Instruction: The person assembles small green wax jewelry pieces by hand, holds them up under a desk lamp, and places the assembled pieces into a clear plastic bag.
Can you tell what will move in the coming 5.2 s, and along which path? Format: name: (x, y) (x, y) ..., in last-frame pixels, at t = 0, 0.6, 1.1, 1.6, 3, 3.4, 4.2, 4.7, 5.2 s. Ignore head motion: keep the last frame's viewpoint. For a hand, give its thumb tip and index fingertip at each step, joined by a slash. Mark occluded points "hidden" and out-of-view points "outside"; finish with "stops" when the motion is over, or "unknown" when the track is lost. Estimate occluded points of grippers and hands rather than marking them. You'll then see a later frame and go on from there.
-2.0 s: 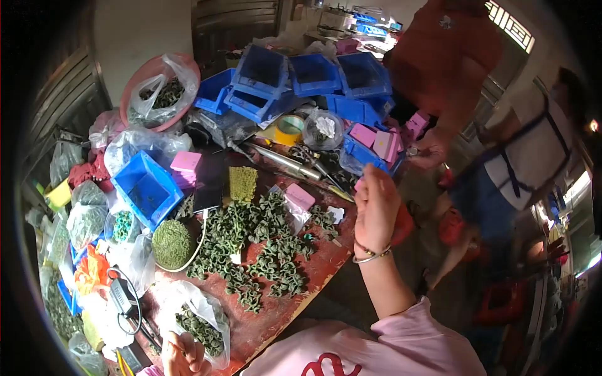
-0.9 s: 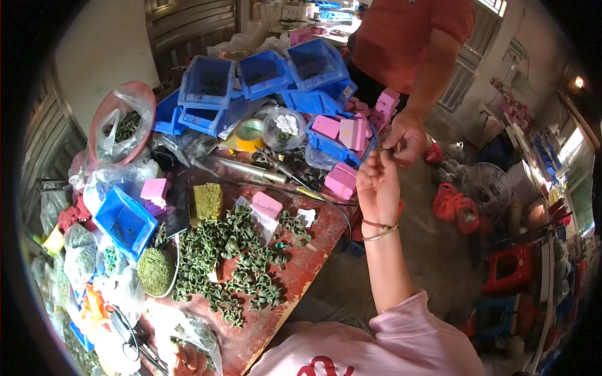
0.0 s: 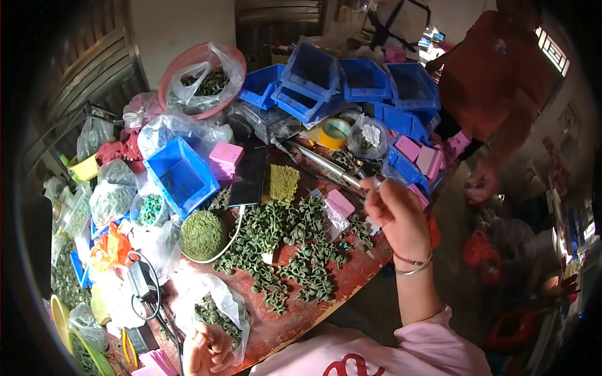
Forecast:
green wax jewelry piece: hidden hidden hidden hidden (112, 286) (111, 289) (119, 292) (126, 290) (90, 302)
bunch of green wax pieces: hidden hidden hidden hidden (119, 319) (119, 321) (124, 322) (130, 319) (101, 332)
left hand: (199, 337)/(206, 336) (200, 333)/(209, 338) (201, 329)/(209, 336) (199, 335)/(206, 341) (126, 301)/(113, 301) (124, 304)/(114, 305) (131, 310)/(123, 308) (136, 307)/(126, 299) (104, 315)/(91, 308)
right hand: (385, 186)/(370, 181) (473, 168)/(466, 162) (477, 164)/(474, 159) (298, 237)/(297, 226) (266, 280)/(265, 278) (271, 288)/(274, 289) outside outside outside

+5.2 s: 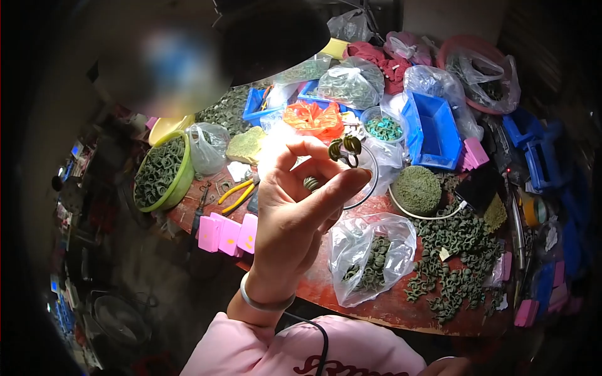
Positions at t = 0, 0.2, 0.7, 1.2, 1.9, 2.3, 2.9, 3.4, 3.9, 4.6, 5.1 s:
green wax jewelry piece: (345, 149) (362, 176) (391, 258) hidden hidden hidden hidden hidden hidden hidden hidden
green wax jewelry piece: hidden hidden hidden hidden (437, 241) (385, 185) (356, 155) (401, 221) (401, 227) (387, 201) (335, 160)
bunch of green wax pieces: (311, 183) (334, 200) (385, 266) (391, 259) (400, 248) (349, 205) (328, 181) (367, 236) (365, 241) (358, 216) (311, 187)
left hand: (359, 178)/(328, 152) (374, 203)/(355, 176) (387, 269)/(396, 255) (388, 262)/(382, 269) (426, 260)/(418, 243) (380, 210)/(372, 188) (351, 181)/(352, 161) (394, 240)/(397, 213) (396, 245)/(398, 219) (380, 222)/(383, 195) (332, 188)/(335, 168)
right hand: outside outside (465, 258)/(473, 246) (476, 236)/(480, 227) (444, 246)/(447, 231) (443, 256)/(448, 239) (440, 274)/(443, 266) (427, 227)/(419, 220) (420, 226)/(412, 225) (435, 242)/(426, 243) (444, 271)/(442, 277)

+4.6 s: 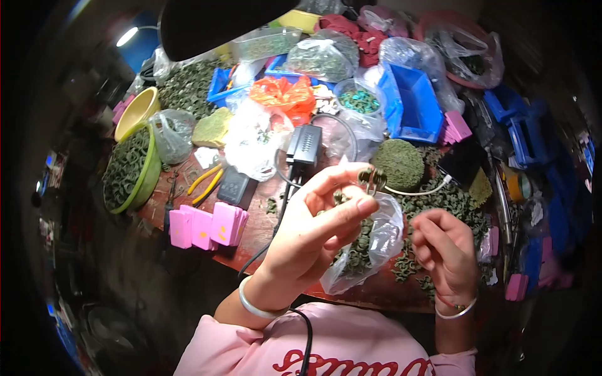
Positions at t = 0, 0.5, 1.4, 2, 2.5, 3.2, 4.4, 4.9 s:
green wax jewelry piece: (373, 179) (310, 133) (394, 257) hidden hidden hidden hidden hidden
green wax jewelry piece: hidden hidden hidden hidden (457, 257) (435, 266) (311, 117) (421, 235)
bunch of green wax pieces: (340, 198) (282, 168) hidden hidden hidden (406, 257) (266, 170) (383, 243)
left hand: (368, 204)/(367, 172) (308, 167)/(310, 143) (388, 267)/(397, 247) (393, 257)/(387, 264) (394, 260)/(388, 264) (429, 265)/(423, 262) (317, 145)/(296, 146) (417, 254)/(409, 223)
right hand: (427, 222)/(417, 223) (436, 251)/(433, 258) (451, 261)/(457, 253) (448, 261)/(454, 250) (454, 258)/(461, 253) (447, 264)/(448, 254) (448, 265)/(452, 251) (439, 245)/(438, 241)

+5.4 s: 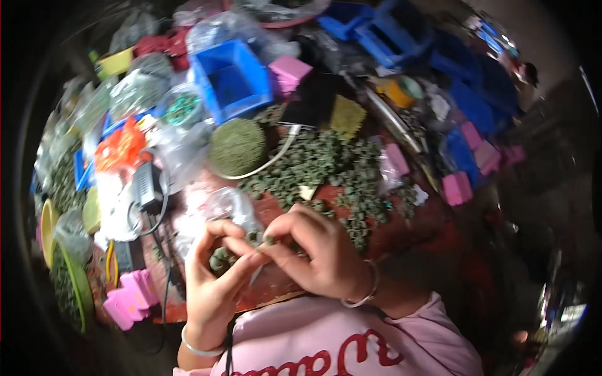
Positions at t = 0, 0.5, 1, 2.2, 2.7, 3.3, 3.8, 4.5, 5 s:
green wax jewelry piece: (256, 238) (279, 249) (137, 270) hidden (65, 203) (124, 250) hidden hidden hidden
green wax jewelry piece: hidden hidden hidden hidden hidden hidden (291, 247) (278, 269) (255, 285)
bunch of green wax pieces: (221, 260) (247, 266) (128, 290) hidden (70, 256) (114, 275) (188, 281) (237, 275) (215, 295)
left hand: (256, 254)/(236, 231) (284, 266)/(260, 243) (146, 283)/(130, 279) unknown
right hand: (271, 246)/(275, 237) (301, 264)/(303, 247) (427, 182)/(431, 178) (432, 181)/(436, 177) (432, 185)/(435, 181) (411, 194)/(410, 186) (299, 242)/(287, 220) (288, 257)/(272, 250) (476, 375)/outside

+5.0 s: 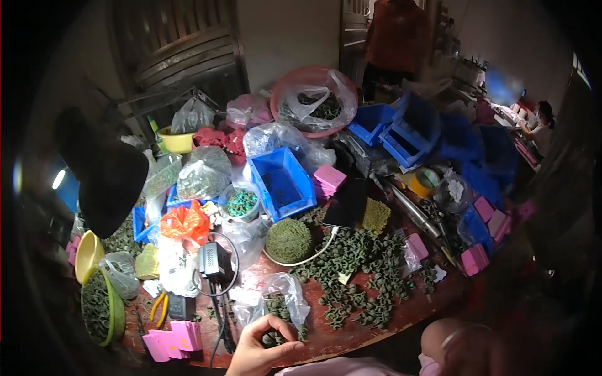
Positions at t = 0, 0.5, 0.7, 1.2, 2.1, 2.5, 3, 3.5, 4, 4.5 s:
silver ring: hidden hidden hidden (424, 78) (410, 113) (400, 158) (371, 182) (372, 143) (343, 161) (364, 103)
bunch of green wax pieces: (272, 338) (267, 339) (263, 340) (257, 341) (247, 342) (249, 354) (246, 357) (242, 351) (244, 349) (245, 348)
left hand: (305, 345)/(288, 338) (294, 345)/(282, 339) (285, 345)/(275, 340) (279, 312)/(272, 306) (270, 336)/(263, 329) (268, 357)/(260, 350) (271, 363)/(254, 355) (261, 354)/(251, 347) (261, 350)/(254, 343) (264, 348)/(254, 342)
right hand: (420, 361)/(387, 353) (484, 208)/(472, 212) (444, 129)/(438, 135) (420, 80)/(431, 74) (415, 123)/(422, 108) (409, 171)/(407, 147) (381, 193)/(378, 171) (365, 152)/(370, 144) (341, 165)/(340, 157) (359, 105)/(372, 96)

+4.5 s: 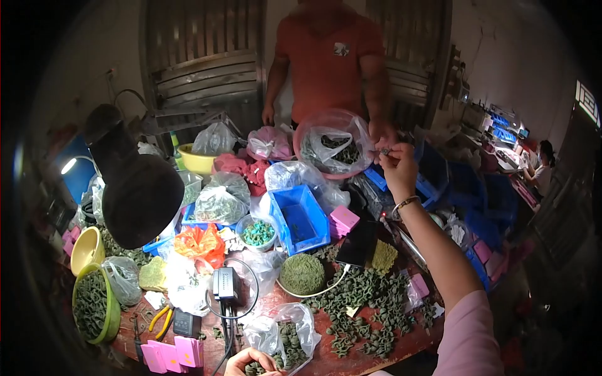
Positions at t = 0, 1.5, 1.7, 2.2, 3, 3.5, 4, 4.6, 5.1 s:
green wax jewelry piece: hidden hidden hidden hidden hidden (278, 327) (275, 330) (242, 312) (198, 282)
bunch of green wax pieces: (254, 368) (260, 366) (258, 366) (264, 366) (255, 354) (256, 340) (256, 344) (226, 328) (182, 308)
left hand: (272, 370)/(264, 363) (281, 371)/(268, 366) (279, 370)/(266, 365) (285, 371)/(270, 364) (279, 358)/(263, 352) (278, 337)/(267, 337) (280, 340)/(261, 336) (250, 325)/(234, 314) (210, 295)/(186, 294)
right hand: (380, 155)/(393, 148) outside (494, 363)/outside unknown

